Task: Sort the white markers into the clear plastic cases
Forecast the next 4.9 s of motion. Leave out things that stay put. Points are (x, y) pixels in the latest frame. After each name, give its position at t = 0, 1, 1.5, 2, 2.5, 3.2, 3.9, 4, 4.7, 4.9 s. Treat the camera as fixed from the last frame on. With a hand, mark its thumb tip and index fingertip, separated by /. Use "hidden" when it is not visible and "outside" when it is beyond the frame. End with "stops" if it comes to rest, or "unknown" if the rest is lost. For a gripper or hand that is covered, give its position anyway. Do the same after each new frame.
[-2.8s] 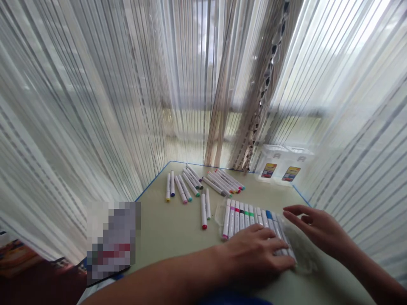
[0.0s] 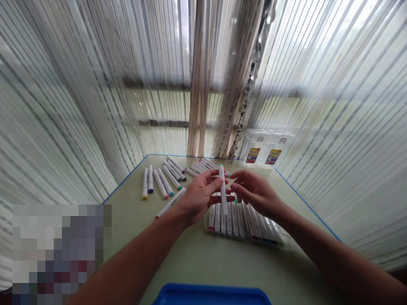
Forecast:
white marker with mint green ends: (223, 190) (229, 186) (234, 182) (231, 180) (233, 175) (232, 186) (229, 174) (229, 173) (236, 177) (238, 180)
left hand: (226, 180)/(229, 174) (229, 184)/(234, 185) (222, 175)/(227, 178) (229, 182)/(228, 180) (222, 174)/(224, 173) (238, 190)/(235, 191) (218, 173)/(223, 172) (217, 172)/(222, 171) (227, 179)/(232, 172) (228, 181)/(236, 175)
right hand: (231, 187)/(229, 181) (230, 190)/(234, 193) (233, 184)/(233, 186) (238, 180)/(234, 178) (245, 172)/(238, 172) (238, 188)/(240, 187) (247, 170)/(247, 174) (247, 169)/(247, 173) (241, 180)/(239, 181) (242, 183)/(237, 181)

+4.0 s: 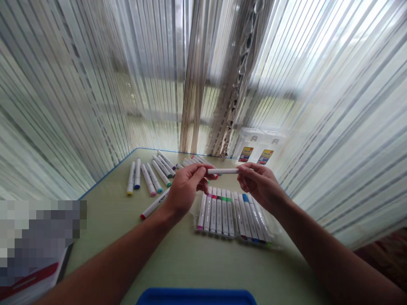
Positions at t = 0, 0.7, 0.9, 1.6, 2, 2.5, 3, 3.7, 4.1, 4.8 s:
white marker with mint green ends: (222, 171) (229, 176) (231, 178) (232, 177) (226, 185) (220, 177) (218, 170) (225, 170) (224, 171) (221, 184)
left hand: (209, 170)/(215, 169) (219, 177)/(224, 170) (220, 179)/(229, 173) (218, 178)/(220, 175) (223, 187)/(223, 186) (208, 169)/(213, 174) (198, 163)/(205, 166) (212, 175)/(218, 164) (211, 173)/(216, 168) (223, 186)/(223, 183)
right hand: (240, 168)/(240, 172) (233, 179)/(231, 180) (234, 182)/(229, 180) (234, 177)/(233, 176) (225, 189)/(228, 186) (231, 181)/(226, 176) (240, 170)/(230, 167) (244, 163)/(239, 165) (241, 168)/(238, 170) (224, 188)/(227, 188)

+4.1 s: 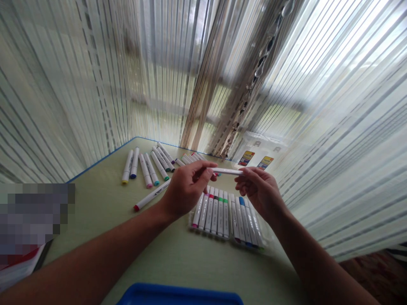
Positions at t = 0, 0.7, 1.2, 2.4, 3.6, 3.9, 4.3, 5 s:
white marker with mint green ends: (226, 171) (222, 184) (221, 173) (226, 173) (227, 185) (229, 182) (223, 173) (224, 170)
left hand: (214, 171)/(218, 167) (223, 186)/(224, 183) (206, 166)/(210, 167) (214, 172)/(222, 168) (226, 187)/(225, 186) (222, 181)/(224, 180) (208, 166)/(212, 169) (207, 164)/(216, 165)
right hand: (244, 170)/(240, 172) (224, 188)/(226, 189) (239, 175)/(228, 171) (244, 171)/(240, 172) (225, 189)/(230, 186) (226, 187)/(230, 183) (240, 175)/(230, 170) (246, 169)/(238, 170)

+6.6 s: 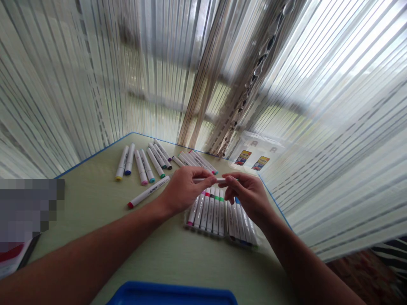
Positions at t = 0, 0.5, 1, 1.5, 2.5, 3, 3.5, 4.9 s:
white marker with mint green ends: (217, 180) (220, 172) (221, 169) (218, 176) (217, 175) (221, 171) (225, 170) (223, 177)
left hand: (219, 180)/(218, 181) (204, 164)/(209, 169) (207, 168)/(212, 165) (215, 176)/(214, 176) (217, 174)/(216, 180) (214, 167)/(213, 172) (208, 166)/(214, 166) (217, 177)/(218, 177)
right hand: (227, 178)/(222, 178) (239, 170)/(229, 170) (242, 168)/(233, 169) (234, 174)/(229, 176) (237, 172)/(228, 171) (241, 167)/(233, 168) (244, 165)/(236, 170) (232, 174)/(229, 177)

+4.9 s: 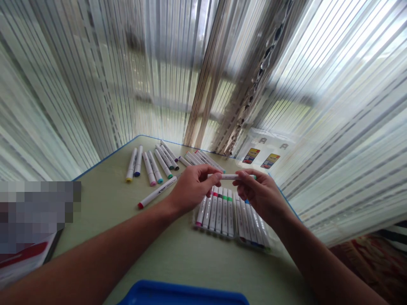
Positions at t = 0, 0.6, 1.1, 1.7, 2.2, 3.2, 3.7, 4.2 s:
white marker with mint green ends: (230, 176) (232, 173) (235, 178) (229, 184) (225, 173) (222, 174) (225, 174) (223, 171)
left hand: (224, 176)/(225, 176) (224, 177)/(228, 171) (225, 178)/(227, 180) (230, 184)/(229, 184) (216, 167)/(218, 172) (223, 171)/(221, 174) (211, 161)/(218, 170) (208, 164)/(211, 166)
right hand: (240, 173)/(237, 176) (246, 168)/(244, 172) (241, 176)/(240, 177) (229, 186)/(230, 187) (241, 175)/(234, 172) (241, 173)/(236, 173) (245, 170)/(237, 174) (240, 176)/(236, 174)

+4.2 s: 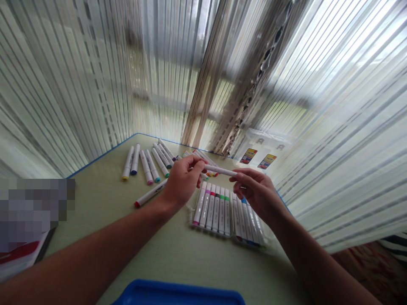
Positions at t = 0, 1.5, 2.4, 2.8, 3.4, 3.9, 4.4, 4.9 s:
white marker with mint green ends: (221, 170) (221, 177) (224, 179) (237, 172) (225, 189) (225, 189) (227, 181) (273, 203)
left hand: (206, 163)/(208, 166) (223, 174)/(224, 169) (223, 182)/(228, 175) (218, 178)/(214, 174) (219, 188)/(219, 184) (220, 189)/(220, 185) (221, 178)/(216, 172) (229, 193)/(233, 179)
right hand: (237, 176)/(233, 173) (221, 192)/(213, 189) (225, 188)/(220, 180) (245, 176)/(244, 170) (238, 195)/(235, 189) (240, 196)/(236, 189) (234, 191)/(232, 189) (267, 195)/(262, 187)

